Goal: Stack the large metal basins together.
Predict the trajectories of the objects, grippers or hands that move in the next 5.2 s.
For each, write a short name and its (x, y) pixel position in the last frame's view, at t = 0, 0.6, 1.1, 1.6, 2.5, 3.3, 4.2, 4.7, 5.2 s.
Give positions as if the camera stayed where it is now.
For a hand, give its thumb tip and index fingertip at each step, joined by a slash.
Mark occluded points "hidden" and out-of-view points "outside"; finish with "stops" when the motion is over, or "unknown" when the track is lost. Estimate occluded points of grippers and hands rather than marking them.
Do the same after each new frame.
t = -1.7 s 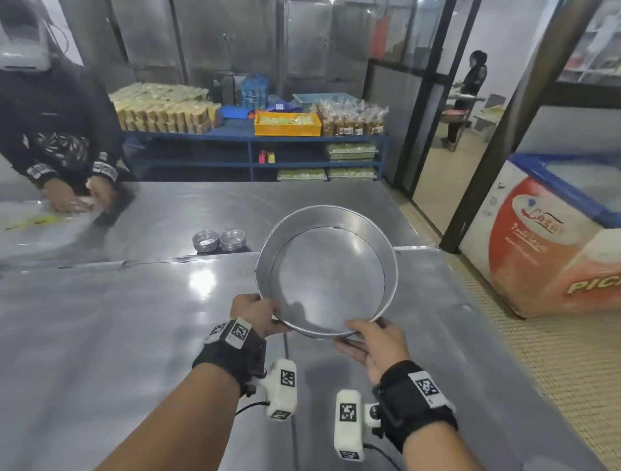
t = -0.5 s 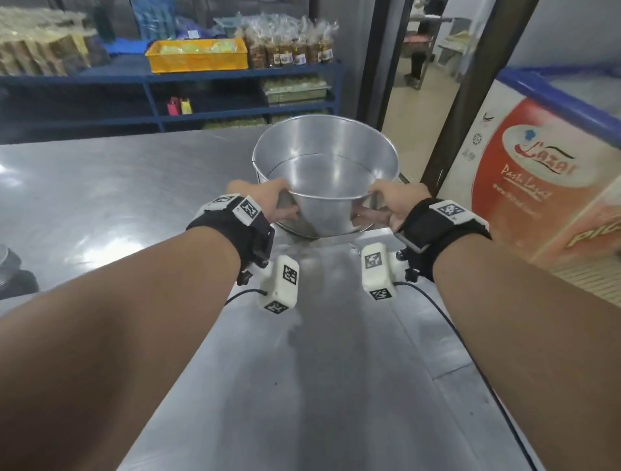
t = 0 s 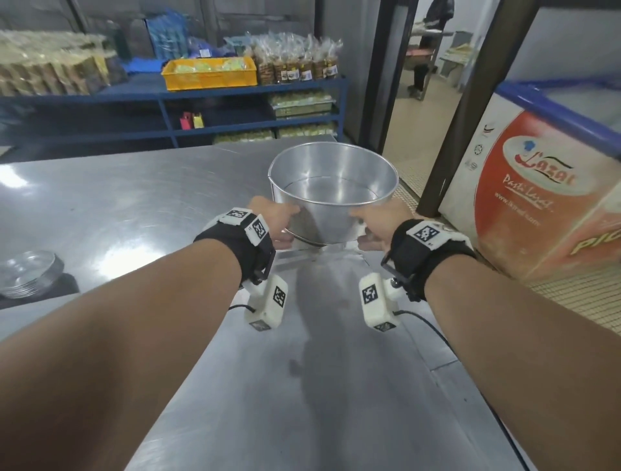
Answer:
left hand: (300, 212)/(294, 221) (9, 320)/outside outside unknown
right hand: (346, 214)/(357, 212) (98, 318)/(124, 307) outside outside unknown

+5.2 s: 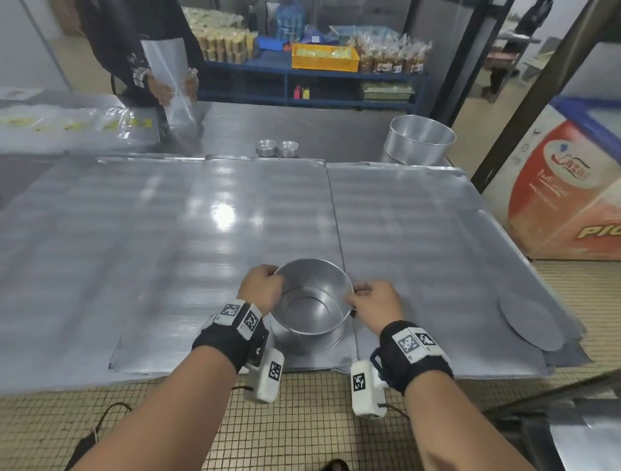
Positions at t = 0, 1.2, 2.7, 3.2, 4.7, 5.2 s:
smaller round metal pan: (310, 304) (305, 304) (305, 304) (305, 304) (314, 280) (326, 215)
flat round metal disc: (531, 321) (566, 326) (441, 242) (345, 260) (308, 290) (332, 202)
left hand: (287, 281)/(295, 281) (537, 318)/(506, 287) (389, 236)/(381, 223) (295, 256)/(302, 241) (265, 280)/(274, 281) (295, 212)/(296, 205)
right hand: (345, 297)/(345, 291) (547, 329)/(565, 332) (414, 262)/(437, 241) (350, 256)/(352, 250) (354, 282)/(350, 270) (350, 238)/(354, 222)

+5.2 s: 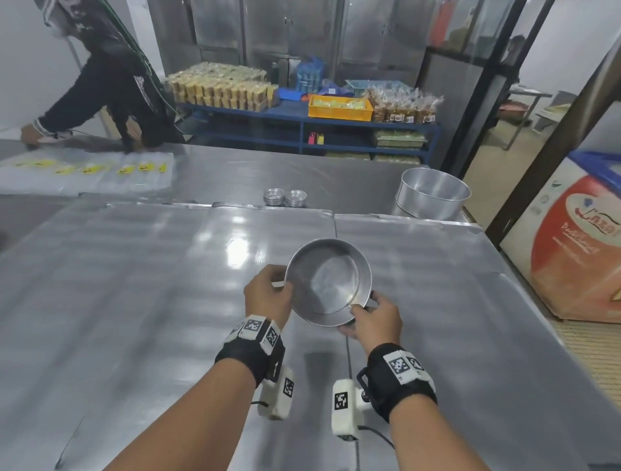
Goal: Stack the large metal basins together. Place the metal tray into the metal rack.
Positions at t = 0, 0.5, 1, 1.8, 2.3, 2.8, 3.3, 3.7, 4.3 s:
smaller round metal pan: (328, 282) (354, 236) (370, 184) (361, 191) stops
flat round metal disc: (330, 284) (357, 233) (370, 186) hidden hidden hidden hidden hidden hidden
large flat metal tray: (233, 311) (233, 311) (233, 311) (233, 311) (233, 311) (233, 311) (278, 311) (278, 312) (291, 314)
left hand: (291, 281)/(293, 273) (338, 247)/(331, 251) (354, 195)/(351, 196) (349, 190)/(338, 192) (329, 219)/(327, 217) (256, 317)/(258, 305) (191, 387)/(183, 352) (172, 402)/(122, 378) unknown
right hand: (353, 312)/(358, 294) (370, 256)/(376, 245) (383, 200)/(383, 195) (377, 186)/(377, 196) (352, 214)/(357, 218) (317, 310)/(325, 309) (308, 384)/(320, 368) (302, 398)/(344, 386) (335, 406)/(377, 408)

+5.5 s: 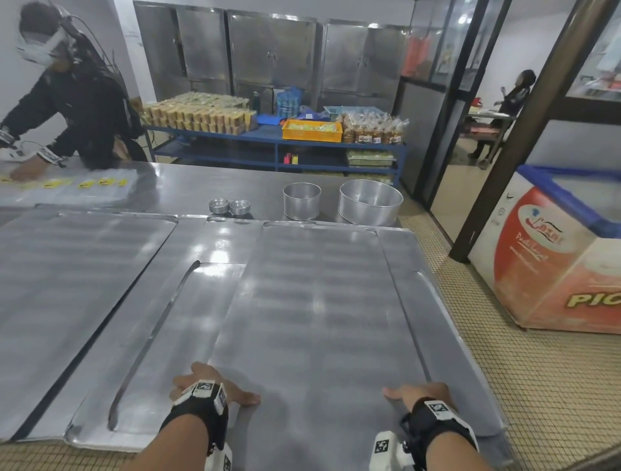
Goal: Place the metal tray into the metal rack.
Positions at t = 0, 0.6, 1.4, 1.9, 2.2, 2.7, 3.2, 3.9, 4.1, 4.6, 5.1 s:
large flat metal tray: (320, 325) (319, 324) (298, 356) (277, 414) (275, 423) (275, 419) (280, 414) (306, 387) (301, 383) (277, 461) outside
left hand: (264, 395)/(198, 381) (258, 378)/(218, 385) (168, 403)/(131, 408) outside outside (130, 463)/outside (142, 438)/(124, 460) (190, 346)/(177, 359) (190, 325)/(183, 332) (180, 329)/(197, 323) (198, 415)/(213, 417)
right hand: (376, 394)/(418, 403) (384, 395)/(427, 389) (355, 459)/outside outside outside outside (338, 466)/outside (362, 446)/outside (336, 460)/outside outside outside

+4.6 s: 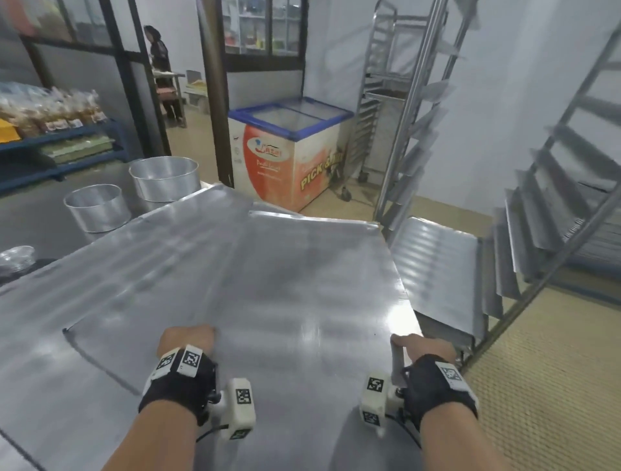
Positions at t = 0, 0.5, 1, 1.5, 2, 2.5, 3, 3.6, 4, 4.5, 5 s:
large flat metal tray: (310, 330) (378, 364) (412, 368) (418, 348) (419, 331) (425, 310) (426, 294) (427, 294) (431, 283) (433, 275) (434, 267)
left hand: (206, 320)/(203, 315) (282, 330)/(282, 331) (337, 333)/(329, 338) (357, 314)/(351, 318) (372, 296)/(355, 299) (385, 272)/(374, 276) (390, 256)/(376, 261) (393, 259)/(379, 259) (405, 294)/(393, 270) (401, 328)/(404, 296) (401, 307)/(409, 284)
right hand: (391, 336)/(409, 349) (495, 414)/(508, 433) (529, 419)/(547, 447) (517, 379)/(536, 398) (502, 351)/(520, 373) (495, 316)/(506, 330) (491, 293)/(511, 313) (488, 292)/(497, 306) (468, 319)/(478, 310) (452, 345)/(468, 322) (473, 361)/(468, 330)

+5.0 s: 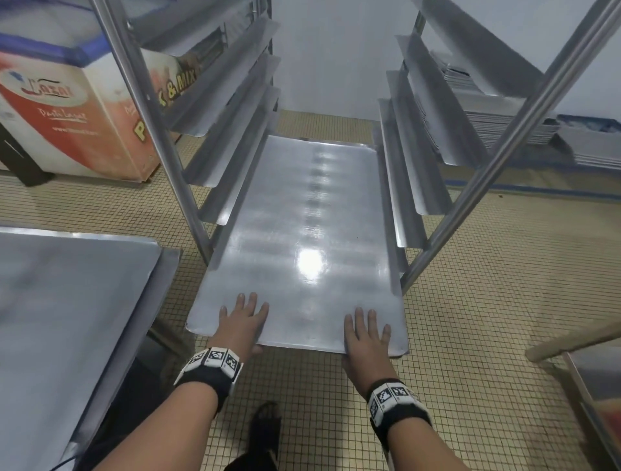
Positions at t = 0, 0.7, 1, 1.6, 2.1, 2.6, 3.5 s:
large flat metal tray: (310, 231) (317, 190) (315, 187) (316, 182) (316, 182) (316, 182) hidden
large flat metal tray: (58, 325) (58, 325) (58, 325) (58, 325) (58, 325) (58, 325) outside
left hand: (257, 346)/(264, 301) (277, 268)/(278, 235) (278, 262)/(279, 230) (270, 298)/(265, 286) (122, 384)/(126, 374) outside outside
right hand: (361, 382)/(352, 334) (346, 273)/(350, 243) (348, 266)/(351, 236) (348, 290)/(343, 277) (233, 353)/(239, 345) (21, 463)/(57, 428) outside

